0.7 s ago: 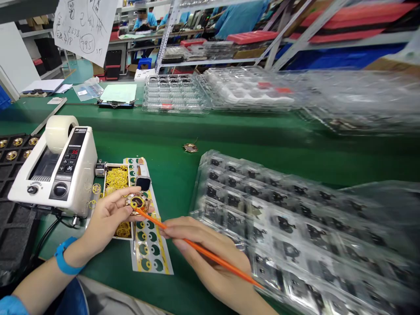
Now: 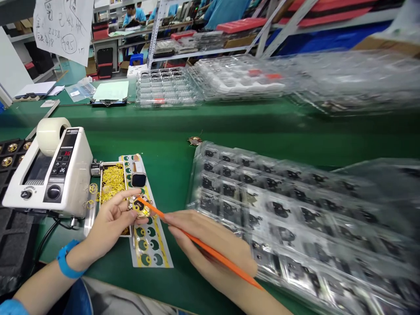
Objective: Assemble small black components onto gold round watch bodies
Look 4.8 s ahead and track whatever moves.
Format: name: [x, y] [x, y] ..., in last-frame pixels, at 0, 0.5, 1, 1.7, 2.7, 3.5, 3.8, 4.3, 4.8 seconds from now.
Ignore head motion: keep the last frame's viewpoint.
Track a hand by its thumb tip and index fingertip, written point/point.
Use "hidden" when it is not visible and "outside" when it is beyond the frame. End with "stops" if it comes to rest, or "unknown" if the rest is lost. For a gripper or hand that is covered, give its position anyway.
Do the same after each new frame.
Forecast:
orange plastic stick: [199, 242] [193, 258] [213, 245] [205, 239] [215, 235] [165, 219] [161, 215] [148, 216] [310, 253]
gold round watch body: [139, 206] [136, 205] [136, 217] [135, 219] [135, 220] [145, 215] [146, 216] [106, 191] [107, 219]
left hand: [144, 209]/[143, 191] [140, 203]/[142, 191] [147, 207]/[145, 209] [143, 204]/[141, 211] [150, 224]/[142, 214] [150, 224]/[156, 199] [148, 227]/[158, 202] [110, 195]/[109, 176] [116, 221]/[110, 204]
right hand: [174, 224]/[160, 223] [172, 238]/[149, 228] [184, 224]/[172, 217] [180, 219]/[164, 219] [185, 216]/[172, 215] [157, 212]/[150, 214] [157, 214]/[149, 217] [135, 214]/[145, 227] [289, 249]/[265, 243]

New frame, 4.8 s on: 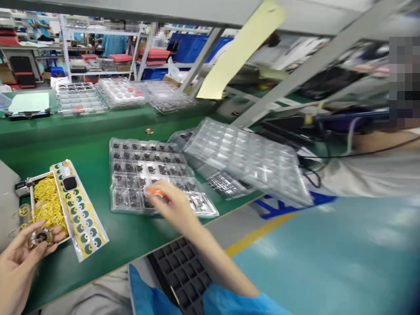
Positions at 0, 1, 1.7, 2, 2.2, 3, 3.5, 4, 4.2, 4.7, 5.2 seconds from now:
orange plastic stick: [156, 192] [89, 192] [85, 207] [83, 210] [78, 215] [94, 252] [88, 225] stops
gold round watch body: [41, 238] [63, 218] [64, 220] [67, 219] [65, 218] [62, 224] [66, 222] stops
small black component: hidden [70, 208] [67, 220] [68, 221] [65, 220] [62, 224] hidden hidden hidden hidden hidden
left hand: [48, 235]/[44, 222] [70, 220]/[68, 207] [68, 224]/[69, 205] [70, 225]/[72, 205] [69, 219]/[72, 208] [68, 218]/[56, 227] [69, 217]/[70, 212] [70, 219]/[73, 212] [71, 219]/[74, 212] [75, 220]/[72, 212] [74, 220]/[75, 214]
right hand: [150, 195]/[143, 197] [74, 205]/[79, 212] [73, 213]/[76, 224] [75, 212]/[77, 222] [75, 214]/[73, 222] [77, 227]/[72, 232] [74, 215]/[68, 217] [77, 217]/[69, 223] [75, 218]/[68, 222] stops

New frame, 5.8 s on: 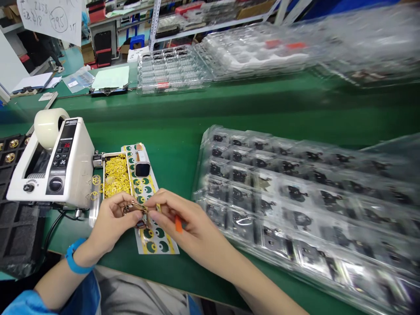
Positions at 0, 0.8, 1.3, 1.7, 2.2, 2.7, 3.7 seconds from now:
orange plastic stick: [178, 223] [182, 218] [209, 221] [196, 215] [179, 205] [178, 201] [171, 203]
gold round watch body: [136, 212] [134, 205] [151, 199] [152, 203] [153, 212] [154, 213] [147, 208]
left hand: [151, 213]/[137, 210] [139, 202]/[137, 204] [89, 219]/[97, 213] [38, 220]/[41, 237] [97, 218]/[95, 238] [146, 209]/[137, 226] [139, 203]/[128, 213]
right hand: [150, 208]/[147, 214] [147, 199]/[158, 221] [157, 209]/[157, 213] unknown

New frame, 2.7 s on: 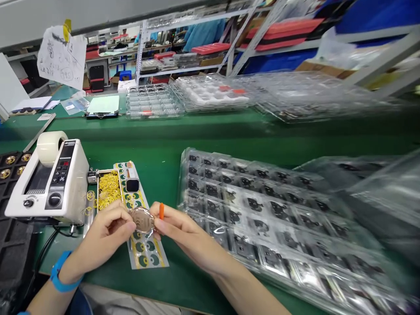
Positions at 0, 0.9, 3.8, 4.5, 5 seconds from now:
orange plastic stick: [161, 212] [157, 214] [201, 206] [192, 229] [172, 260]
gold round watch body: [142, 220] [137, 218] [175, 151] stops
gold round watch body: hidden hidden [74, 293] [134, 211] [129, 212]
left hand: [137, 219]/[130, 237] [131, 216]/[122, 225] [95, 279]/[95, 268] [134, 214]/[135, 200] [133, 213]/[129, 200]
right hand: [154, 218]/[154, 231] [149, 217]/[151, 231] [184, 208]/[179, 222] [167, 224]/[160, 228] [161, 249]/[144, 248]

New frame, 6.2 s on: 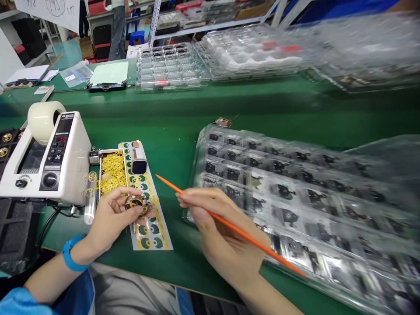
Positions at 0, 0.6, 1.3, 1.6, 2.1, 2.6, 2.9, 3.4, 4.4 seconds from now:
orange plastic stick: [226, 224] [172, 234] [173, 209] [171, 215] [162, 220] [175, 218] [173, 224] [187, 210] [193, 212]
gold round watch body: [136, 207] [139, 205] [145, 203] [143, 202] [146, 206] [144, 199] [144, 200] [146, 208] [143, 212]
left hand: [149, 207]/[141, 195] [154, 210]/[144, 196] [150, 211]/[150, 194] [147, 210]/[148, 194] [148, 215]/[155, 199] [145, 204]/[145, 188] [143, 207]/[147, 187] [146, 208]/[153, 194] [160, 215]/[154, 201]
right hand: [189, 206]/[174, 202] [157, 210]/[148, 210] [154, 204]/[153, 214] [154, 199]/[151, 204] [156, 200]/[154, 209] [154, 205]/[156, 216] [152, 205]/[153, 203] [153, 205]/[156, 198] [161, 203]/[160, 208]

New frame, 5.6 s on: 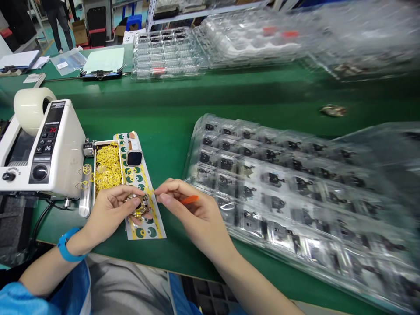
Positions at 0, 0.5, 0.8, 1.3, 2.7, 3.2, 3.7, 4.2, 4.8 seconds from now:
orange plastic stick: [190, 199] [164, 176] [156, 181] stops
gold round watch body: [137, 206] [96, 232] [98, 243] [109, 238] [126, 234] [129, 231] [129, 231] [127, 219] [127, 220]
metal tweezers: hidden [123, 184] [123, 193] [132, 218] [185, 220] [184, 220] [183, 220] [175, 239] [176, 235]
left hand: [147, 198]/[145, 196] [99, 222]/[99, 217] [101, 234]/[103, 226] [117, 239]/[115, 221] [139, 230]/[130, 227] [132, 223]/[137, 219] [132, 225]/[137, 222] [131, 226]/[131, 204] [129, 229]/[131, 205]
right hand: [156, 192]/[156, 201] [161, 184]/[156, 164] [136, 194]/[127, 191] [138, 206]/[140, 211] [161, 216]/[156, 217] [162, 216]/[157, 216] [163, 215]/[157, 216] [155, 230]/[145, 229] [156, 229]/[144, 226]

